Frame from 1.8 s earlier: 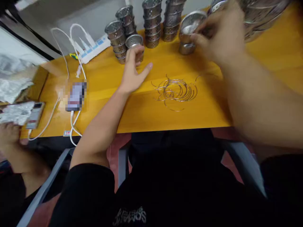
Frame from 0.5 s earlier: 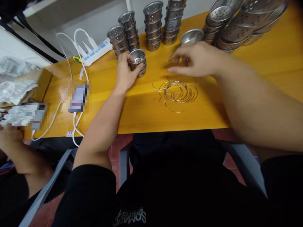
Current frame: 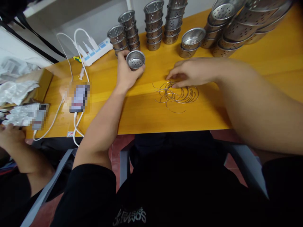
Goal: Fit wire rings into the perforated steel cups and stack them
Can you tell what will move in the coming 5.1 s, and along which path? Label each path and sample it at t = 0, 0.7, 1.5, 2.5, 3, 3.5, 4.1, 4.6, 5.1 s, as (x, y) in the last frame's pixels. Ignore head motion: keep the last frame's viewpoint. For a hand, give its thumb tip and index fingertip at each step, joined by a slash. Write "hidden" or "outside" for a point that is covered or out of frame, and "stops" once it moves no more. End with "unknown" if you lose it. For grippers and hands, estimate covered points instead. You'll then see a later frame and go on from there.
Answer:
perforated steel cup: (135, 61) (141, 55) (145, 63) (148, 64) (151, 66) (156, 68) (151, 66) stops
thin wire ring: hidden (160, 86) (163, 71) (170, 55) (168, 54) (161, 60) (158, 66) stops
left hand: (142, 67)/(138, 55) (148, 67)/(136, 41) (158, 74)/(145, 51) (157, 76)/(147, 52) (158, 76)/(150, 53) (161, 84)/(155, 56) (155, 80)/(154, 61) (159, 78)/(155, 60) (157, 82)/(153, 58)
right hand: (171, 88)/(168, 83) (164, 90)/(166, 90) (162, 75)/(168, 70) (162, 55)/(165, 55) (161, 55)/(163, 55) (155, 63)/(159, 64) (155, 69)/(159, 66) (152, 77)/(163, 69) (156, 64)/(160, 60)

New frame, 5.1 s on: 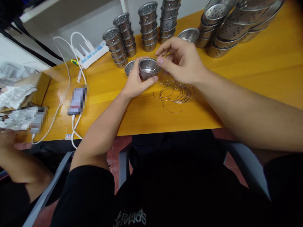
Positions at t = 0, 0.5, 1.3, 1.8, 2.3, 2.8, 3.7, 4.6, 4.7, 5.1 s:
perforated steel cup: (149, 68) (147, 68) (152, 55) (191, 28) (187, 32) stops
perforated steel cup: (129, 67) (129, 67) (129, 67) (129, 67) (131, 67) (133, 68) (133, 69) (132, 67) (133, 67) (139, 66)
thin wire ring: hidden hidden hidden hidden hidden hidden (170, 74) (160, 70) (160, 67) (162, 55)
left hand: (153, 83)/(149, 60) (151, 80)/(146, 57) (151, 74)/(144, 50) (147, 62)/(138, 51) (141, 64)/(128, 54) (138, 74)/(128, 58) (139, 75)/(130, 64) (142, 73)/(132, 60) unknown
right hand: (150, 66)/(155, 61) (153, 77)/(153, 71) (158, 63)/(157, 59) (188, 39)/(192, 30) (185, 44)/(188, 34) (175, 60)/(173, 58) (177, 80)/(177, 80) (162, 71)/(162, 72) (160, 70)/(162, 70) (161, 61)/(162, 59)

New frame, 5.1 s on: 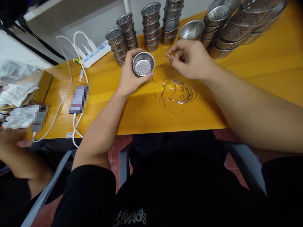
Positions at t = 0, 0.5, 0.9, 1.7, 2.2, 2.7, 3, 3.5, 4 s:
perforated steel cup: (143, 65) (146, 65) (150, 66) (154, 69) (155, 71) (152, 69) stops
thin wire ring: (164, 55) (166, 52) (162, 55) (160, 61) (157, 66) (156, 68) stops
left hand: (155, 77)/(142, 50) (151, 82)/(144, 52) (153, 79)/(151, 59) (160, 86)/(154, 60) (161, 86)/(155, 64) (157, 85)/(154, 63) (158, 82)/(154, 63) (158, 84)/(154, 64) (157, 85)/(154, 64)
right hand: (163, 61)/(164, 59) (161, 56)/(168, 59) (158, 59)/(157, 57) (151, 66)/(155, 64) (152, 66)/(155, 67) (156, 73)/(161, 70) (149, 76)/(161, 70) stops

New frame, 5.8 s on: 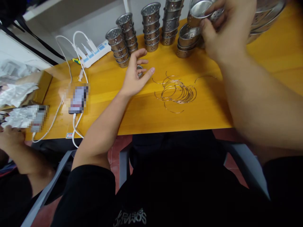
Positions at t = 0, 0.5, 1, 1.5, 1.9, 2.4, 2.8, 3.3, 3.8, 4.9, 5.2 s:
perforated steel cup: (200, 13) (193, 22) stops
perforated steel cup: (139, 72) (139, 72) (139, 72) (139, 72) (139, 72) (136, 71) (136, 70) (139, 63) (142, 63) (140, 67) (140, 66)
thin wire ring: hidden hidden hidden hidden hidden hidden (164, 74) (165, 60) (161, 65) (169, 58) (169, 58)
bunch of wire rings: (177, 91) (177, 91) (177, 91) (177, 91) (173, 90) (167, 83) (167, 86) stops
left hand: (151, 70)/(145, 47) (151, 72)/(146, 54) (150, 68)/(144, 51) (142, 65)/(133, 55) (140, 67)/(134, 57) (142, 74)/(133, 62) (141, 77)/(132, 58) (150, 73)/(138, 56) (150, 74)/(142, 54) (155, 77)/(144, 57) (152, 77)/(142, 56)
right hand: (201, 22)/(199, 12) (192, 37)/(193, 26) (194, 34)/(197, 13) (184, 95)/(172, 83) (171, 95)/(169, 87) (169, 89)/(174, 87) (172, 81)/(171, 82) (167, 59)/(170, 58) (156, 66)/(166, 64) (159, 60)/(168, 53) (159, 55)/(170, 57)

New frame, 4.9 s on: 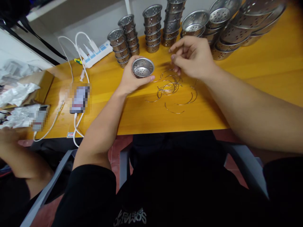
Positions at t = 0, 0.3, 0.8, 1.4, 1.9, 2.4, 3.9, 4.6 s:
perforated steel cup: (143, 68) (142, 67) (145, 67) (155, 72) (155, 72) (157, 73) (153, 73) (152, 71)
thin wire ring: (171, 59) (171, 59) (167, 56) (159, 65) (159, 67) (158, 69) (157, 70) (155, 68)
left hand: (156, 77)/(146, 58) (153, 78)/(143, 57) (156, 77)/(147, 56) (159, 87)/(153, 66) (158, 89)/(153, 64) (162, 87)/(154, 65) (156, 84)/(155, 67) (153, 82)/(152, 63)
right hand: (160, 61)/(170, 54) (161, 56)/(171, 58) (160, 57)/(165, 59) (153, 65)/(156, 68) (151, 65)/(155, 69) (150, 67)/(154, 63) (152, 75)/(161, 72) (153, 69)/(158, 64)

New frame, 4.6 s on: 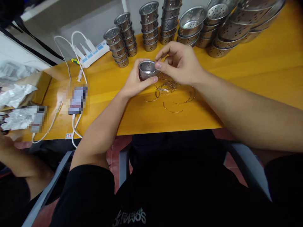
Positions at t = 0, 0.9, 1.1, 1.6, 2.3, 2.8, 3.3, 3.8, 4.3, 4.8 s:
perforated steel cup: (148, 70) (148, 69) (149, 69) (178, 52) (196, 63) hidden hidden hidden hidden hidden
stack of perforated steel cups: (116, 47) (116, 47) (116, 47) (116, 47) (116, 46) (119, 47) (124, 48) (133, 50) (139, 56) hidden
left hand: (151, 81)/(150, 62) (151, 82)/(149, 61) (153, 82)/(151, 61) (155, 81)/(149, 59) (123, 59)/(113, 45) (122, 59)/(111, 54) (129, 63)/(119, 52) (135, 69)/(126, 50) (143, 67)/(135, 49) unknown
right hand: (150, 69)/(155, 63) (152, 84)/(146, 77) (153, 78)/(150, 74) (180, 65)/(179, 62) (187, 62)/(196, 59) (179, 54)/(187, 55) (175, 58)/(182, 58) (172, 63)/(179, 62) (169, 66)/(176, 65) (168, 67)/(172, 67)

